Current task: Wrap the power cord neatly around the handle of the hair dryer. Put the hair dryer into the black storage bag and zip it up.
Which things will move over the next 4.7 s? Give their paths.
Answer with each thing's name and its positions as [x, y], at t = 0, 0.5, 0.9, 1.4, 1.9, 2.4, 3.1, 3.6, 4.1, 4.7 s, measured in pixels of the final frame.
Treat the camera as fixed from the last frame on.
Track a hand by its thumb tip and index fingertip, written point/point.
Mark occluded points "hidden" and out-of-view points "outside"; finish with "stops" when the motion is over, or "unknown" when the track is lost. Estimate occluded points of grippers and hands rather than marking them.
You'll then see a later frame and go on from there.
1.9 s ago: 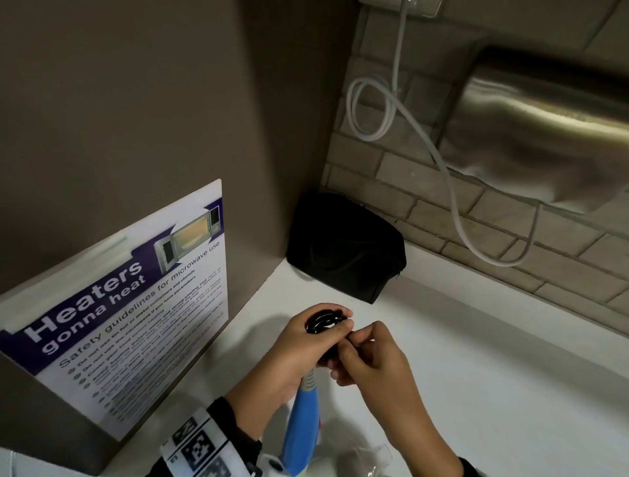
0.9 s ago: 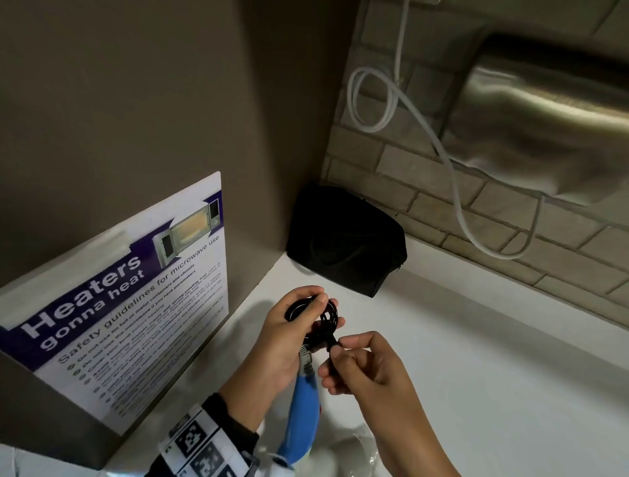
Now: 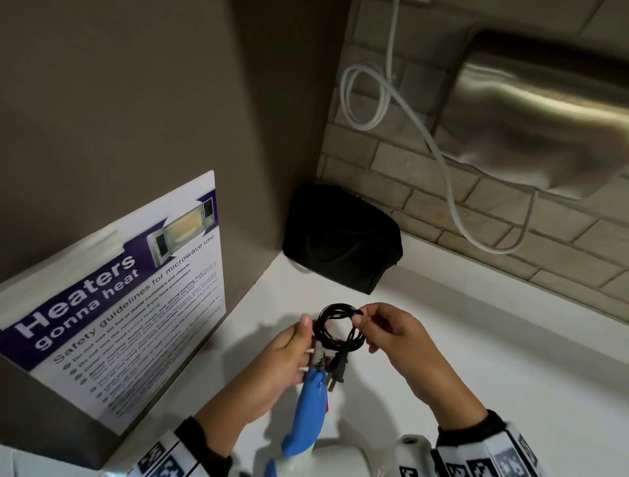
white and blue hair dryer with black cord: [307, 435] [361, 452] [386, 457] [380, 455] [368, 452] stops
black zippered storage bag: [341, 237] [341, 237] [341, 237] [341, 237] [341, 237] [337, 234] [298, 320] [284, 364] [288, 360] [285, 349]
left hand: [312, 318]/[333, 329] [348, 418]/[349, 394] [366, 426]/[362, 396] [351, 408]/[350, 393] [307, 408]/[310, 395] [288, 394]/[294, 382] [318, 359]/[325, 336] [283, 324]/[283, 291] [274, 322]/[270, 327] [262, 312]/[262, 316]
right hand: [356, 317]/[356, 324] [393, 354]/[398, 364] [410, 373]/[406, 381] [409, 377]/[404, 369] [377, 277]/[385, 245] [378, 257]/[393, 232] [367, 300]/[357, 286] [377, 320]/[360, 318] [349, 308]/[342, 308] [345, 282]/[335, 282]

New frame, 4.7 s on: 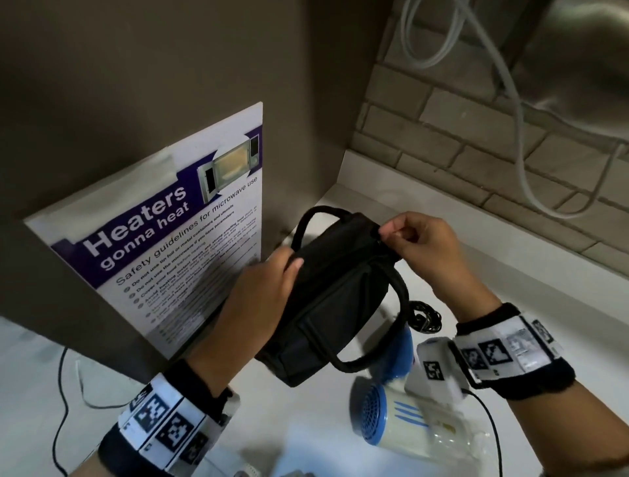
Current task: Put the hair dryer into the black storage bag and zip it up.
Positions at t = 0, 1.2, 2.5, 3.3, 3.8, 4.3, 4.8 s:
white and blue hair dryer with black cord: [407, 413] [407, 413] [407, 413] [468, 401] [508, 356] [425, 245] [311, 316]
black zippered storage bag: [324, 297] [343, 286] [326, 284] [337, 289] [337, 289] [321, 305] [332, 306]
left hand: [303, 259]/[301, 263] [318, 253]/[313, 256] [412, 299]/[419, 293] [449, 445]/[463, 368] [477, 407]/[497, 308] [320, 266]/[314, 228] [307, 243]/[305, 240]
right hand: [387, 237]/[378, 235] [287, 372]/[283, 385] [446, 316]/[437, 293] [452, 328]/[449, 293] unknown

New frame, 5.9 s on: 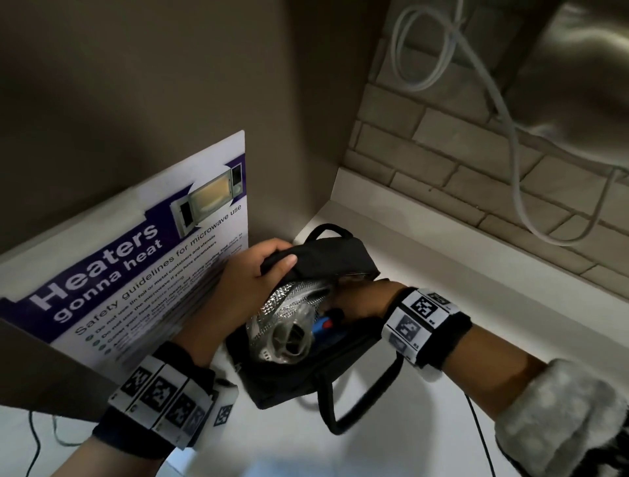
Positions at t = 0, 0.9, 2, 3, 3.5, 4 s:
black zippered storage bag: [307, 325] [318, 316] [317, 321] [347, 312] [353, 309] [359, 309]
left hand: [293, 258]/[300, 257] [277, 295]/[281, 248] [261, 324]/[255, 331] [286, 304]/[269, 327] [287, 328]/[287, 323] [311, 321]/[305, 316]
right hand: [329, 323]/[325, 318] [360, 290]/[354, 296] [348, 275]/[341, 257] [291, 313]/[290, 313] [313, 293]/[322, 318] [331, 285]/[341, 303]

